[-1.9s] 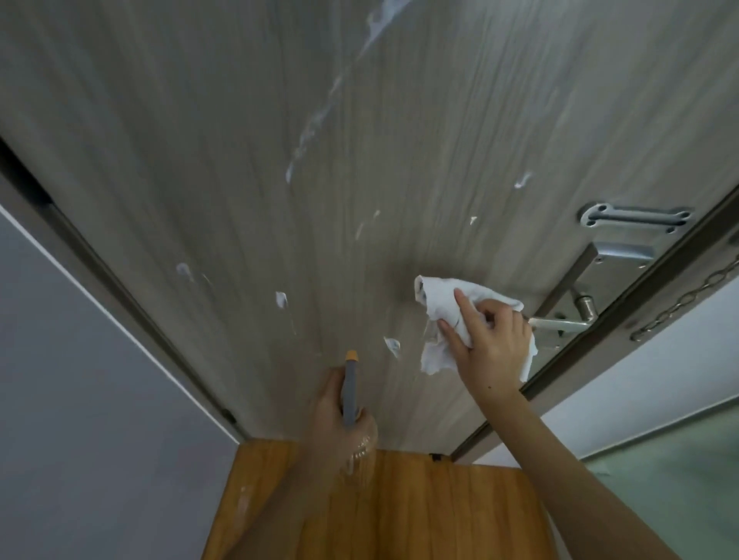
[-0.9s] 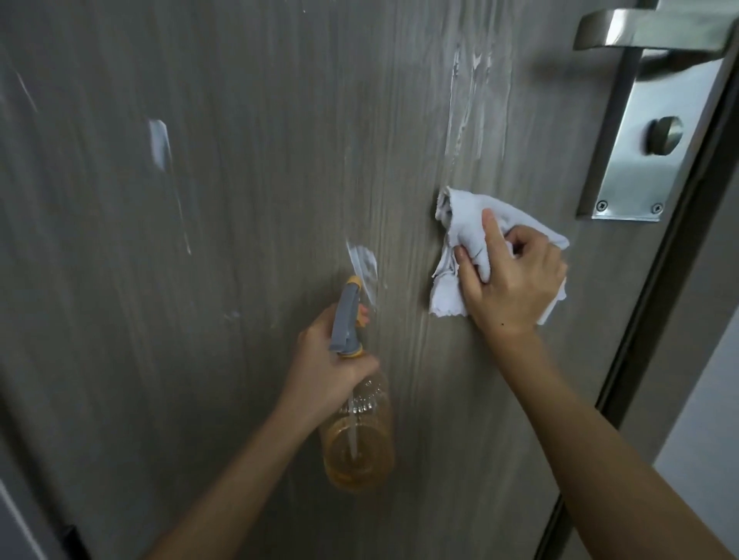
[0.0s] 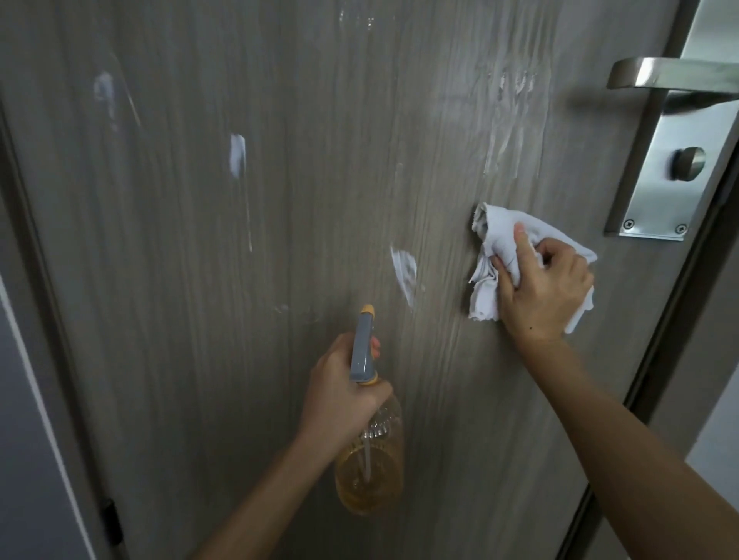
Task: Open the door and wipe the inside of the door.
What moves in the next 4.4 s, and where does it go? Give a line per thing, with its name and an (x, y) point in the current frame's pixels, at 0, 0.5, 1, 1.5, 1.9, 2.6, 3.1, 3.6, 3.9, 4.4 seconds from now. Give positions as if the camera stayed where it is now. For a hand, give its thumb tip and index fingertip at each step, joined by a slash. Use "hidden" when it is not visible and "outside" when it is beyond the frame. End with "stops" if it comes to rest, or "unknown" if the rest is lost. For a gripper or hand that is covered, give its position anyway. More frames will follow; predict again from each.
white cleaning cloth: (522, 260) (413, 180) (409, 178) (409, 179) (371, 111) (359, 125) (361, 124) (333, 111) stops
clear spray bottle with grey trigger head: (369, 427) (268, 445) (284, 437) (251, 441) (177, 337) (215, 295) (152, 300) (83, 231) (110, 224) (124, 221)
left hand: (383, 386)/(380, 354) (286, 400)/(286, 358) (299, 397)/(296, 373) (268, 400)/(264, 372) (205, 283)/(201, 251) (241, 250)/(240, 221) (179, 250)/(177, 226) (96, 175)/(98, 142) (123, 178)/(122, 155) (136, 176)/(130, 147)
right hand: (504, 248)/(529, 222) (384, 173)/(396, 137) (378, 171)/(394, 138) (376, 175)/(388, 138) (334, 93)/(349, 55) (324, 108)/(338, 74) (321, 108)/(336, 73) (294, 90)/(312, 58) stops

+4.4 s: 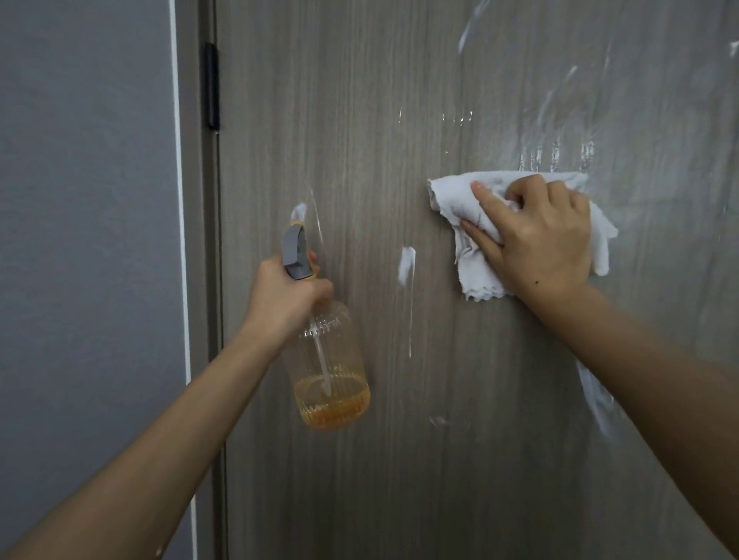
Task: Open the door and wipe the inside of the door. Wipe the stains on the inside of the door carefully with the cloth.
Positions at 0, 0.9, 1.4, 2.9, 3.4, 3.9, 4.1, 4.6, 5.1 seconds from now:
white cleaning cloth: (510, 224) (522, 319) (629, 542) outside outside outside outside outside outside
clear spray bottle with grey trigger head: (322, 338) (394, 558) outside outside outside outside hidden hidden hidden
left hand: (330, 294)/(324, 267) (404, 493)/(394, 446) (460, 546)/(451, 502) outside unknown
right hand: (471, 206)/(492, 179) (497, 304)/(497, 275) (592, 527)/(585, 495) outside outside outside outside outside outside

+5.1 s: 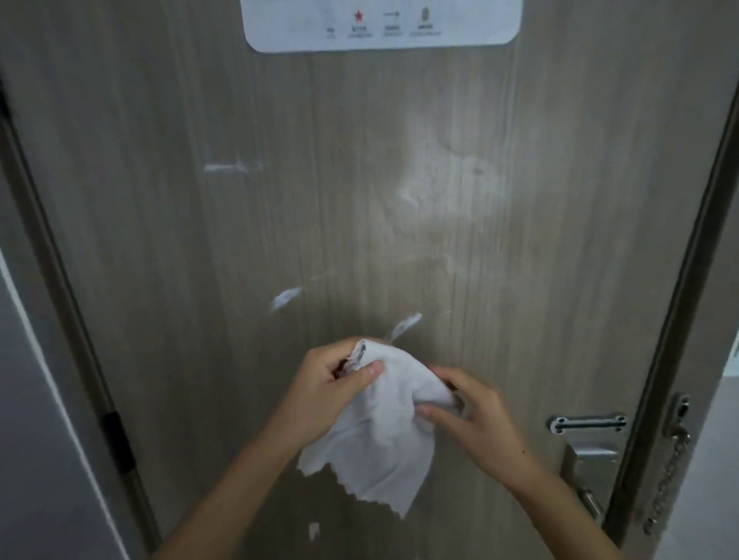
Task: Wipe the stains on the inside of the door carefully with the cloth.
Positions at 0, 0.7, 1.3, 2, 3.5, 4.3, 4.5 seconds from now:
white cleaning cloth: (379, 427) (257, 171) (254, 161) (254, 231) (229, 183) (261, 143) (253, 143)
left hand: (380, 363)/(389, 359) (194, 132)/(185, 125) (186, 134)/(131, 85) (152, 164)/(127, 111) (148, 165)/(119, 111) (149, 164)/(118, 109) (147, 163)/(115, 105)
right hand: (414, 412)/(410, 377) (282, 101)/(279, 115) (202, 179)/(229, 116) (217, 263)/(212, 200) (204, 222)/(179, 154) (224, 170)/(230, 92) (207, 160)/(230, 82)

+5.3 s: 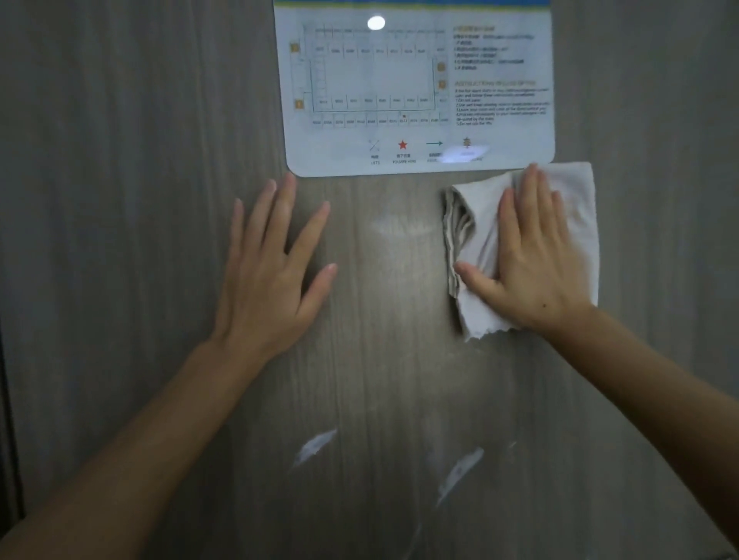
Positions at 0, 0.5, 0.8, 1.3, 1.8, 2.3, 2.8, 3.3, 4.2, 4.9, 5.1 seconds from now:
white cleaning cloth: (522, 248) (406, 298) (488, 299) (402, 343) (535, 230) (551, 324) (612, 304) (612, 320) (592, 458) (562, 477) (540, 455)
left hand: (329, 254)/(316, 195) (319, 242)/(297, 178) (319, 242)/(296, 180) (313, 238)/(288, 178) (427, 216)/(410, 152) (523, 204)/(503, 145) (574, 260)/(549, 241) (579, 266)/(559, 254) (575, 371)/(568, 371) (531, 419)/(502, 424) (534, 388)/(524, 390)
right hand: (458, 251)/(515, 180) (352, 326)/(356, 254) (437, 325)/(435, 259) (362, 375)/(351, 309) (480, 224)/(505, 167) (511, 353)/(496, 295) (548, 305)/(566, 248) (548, 336)/(577, 261) (575, 402)/(554, 342) (590, 451)/(545, 407) (580, 401)/(543, 374)

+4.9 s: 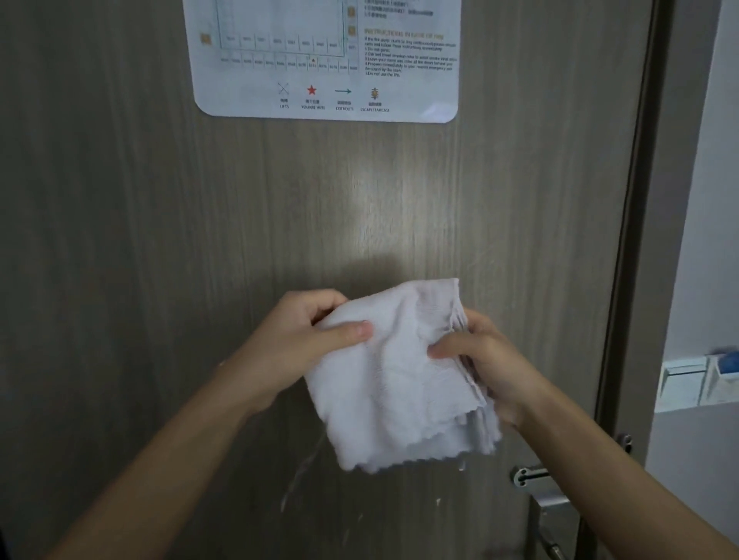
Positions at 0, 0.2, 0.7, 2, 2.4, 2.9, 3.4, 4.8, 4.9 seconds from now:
white cleaning cloth: (402, 375) (395, 363) (403, 274) (356, 339) (311, 264) (264, 346) (264, 459) (341, 374) (339, 405)
left hand: (381, 332)/(363, 337) (395, 311)/(387, 312) (368, 243)/(367, 235) (275, 208)/(266, 153) (234, 200)/(225, 140) (198, 278)/(195, 231) (204, 285)/(194, 232) (314, 255)/(310, 206) (314, 259)/(310, 209)
right hand: (429, 358)/(403, 326) (430, 322)/(415, 304) (436, 221)/(437, 208) (304, 362)/(299, 304) (242, 267)/(261, 208) (211, 378)/(193, 321) (224, 493)/(198, 451) (292, 389)/(292, 338) (295, 427)/(284, 381)

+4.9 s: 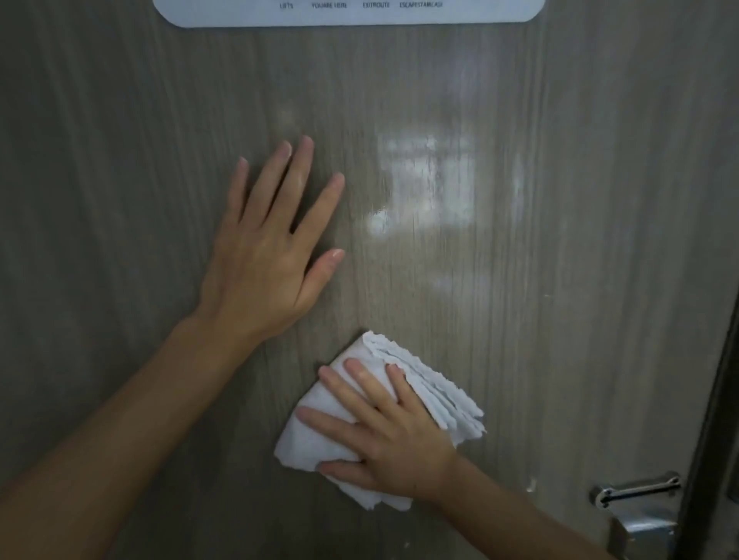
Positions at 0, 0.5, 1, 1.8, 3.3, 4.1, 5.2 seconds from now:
white cleaning cloth: (379, 420) (318, 217) (291, 344) (348, 377) (537, 358) (581, 269) (554, 253)
left hand: (341, 235)/(331, 166) (106, 174)/(72, 104) (94, 202)/(58, 135) (146, 210)/(125, 142) (466, 220)/(462, 153) stops
right hand: (325, 448)/(309, 392) (234, 213)/(257, 136) (235, 382)/(205, 317) (298, 415)/(263, 358) (476, 388)/(467, 331) (517, 289)/(519, 228) (498, 229)/(534, 172)

